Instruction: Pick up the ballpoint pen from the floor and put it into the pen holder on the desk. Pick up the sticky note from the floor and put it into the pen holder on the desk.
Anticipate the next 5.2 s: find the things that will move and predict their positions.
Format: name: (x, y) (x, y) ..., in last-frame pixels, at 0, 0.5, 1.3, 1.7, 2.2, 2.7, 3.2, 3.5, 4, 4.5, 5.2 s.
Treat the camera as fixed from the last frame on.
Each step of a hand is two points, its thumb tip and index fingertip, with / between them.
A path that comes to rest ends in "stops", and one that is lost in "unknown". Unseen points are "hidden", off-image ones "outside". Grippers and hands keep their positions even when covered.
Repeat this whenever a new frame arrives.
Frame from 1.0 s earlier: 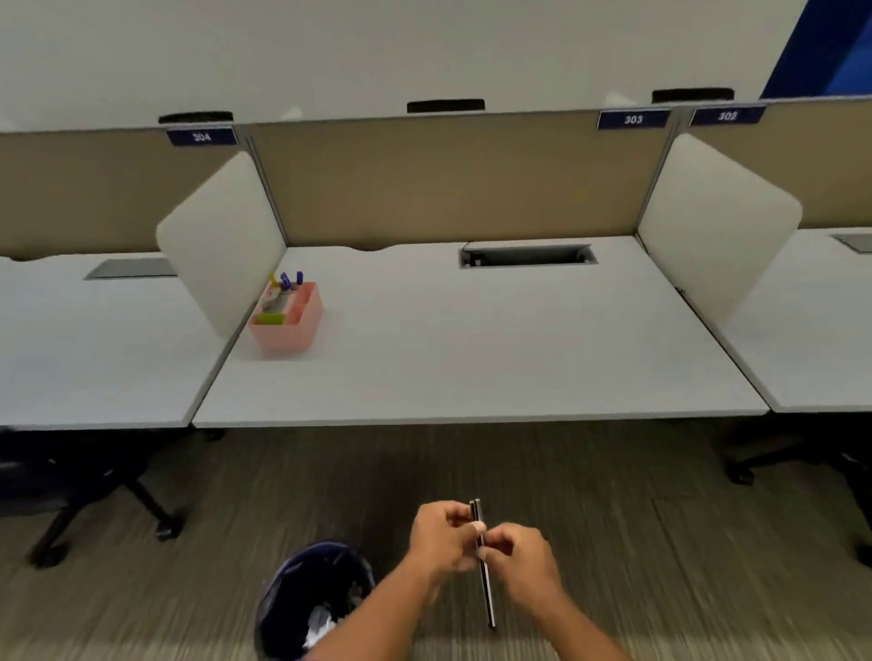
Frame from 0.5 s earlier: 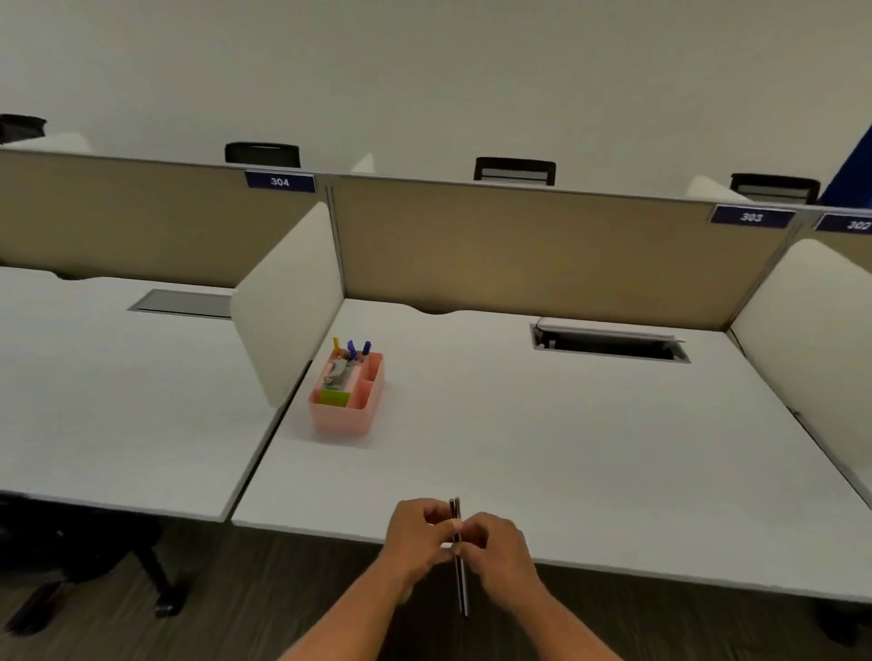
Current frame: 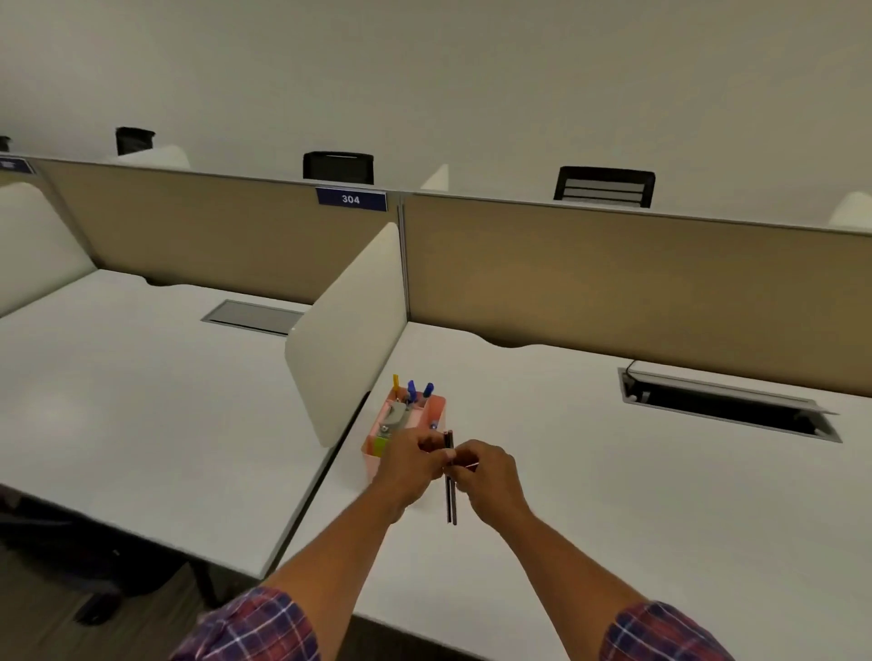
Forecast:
pair of thin dark pens: (451, 478) (405, 339) (406, 376) stops
left hand: (450, 443)/(450, 439) (406, 325)/(404, 321) (402, 378)/(403, 371) (395, 379)/(390, 362) (422, 402)/(411, 387) (496, 537)/(474, 484) outside outside outside outside outside
right hand: (447, 459)/(445, 456) (419, 334)/(407, 329) (423, 380)/(412, 365) (433, 386)/(430, 367) (463, 414)/(472, 388) (514, 552)/(543, 502) outside outside outside outside outside

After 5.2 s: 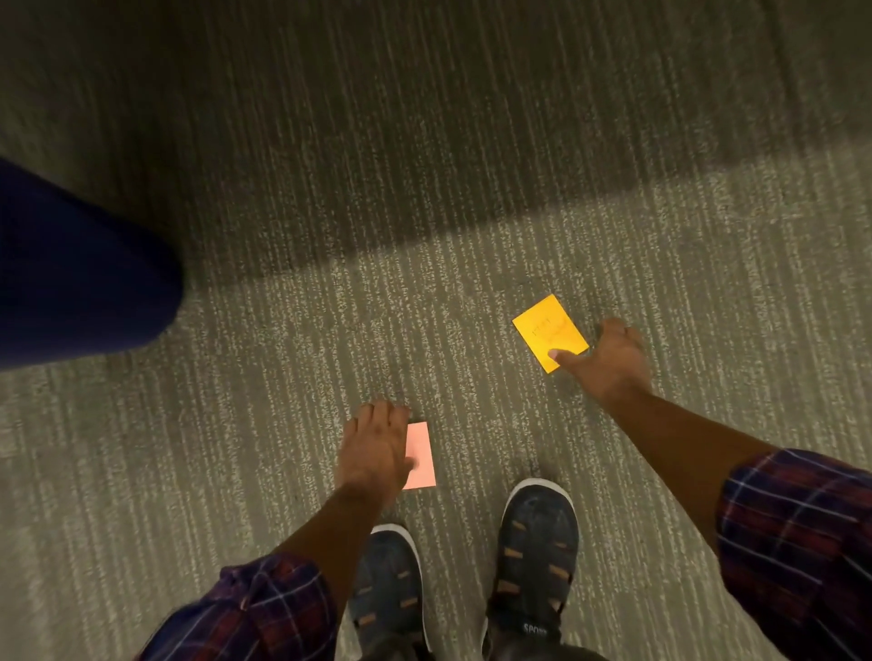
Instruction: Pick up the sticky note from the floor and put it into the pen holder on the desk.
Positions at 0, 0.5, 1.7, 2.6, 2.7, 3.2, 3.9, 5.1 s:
left hand: (418, 455)/(404, 414) (406, 444)/(405, 431) unknown
right hand: (553, 358)/(604, 329) (549, 363)/(573, 360) unknown

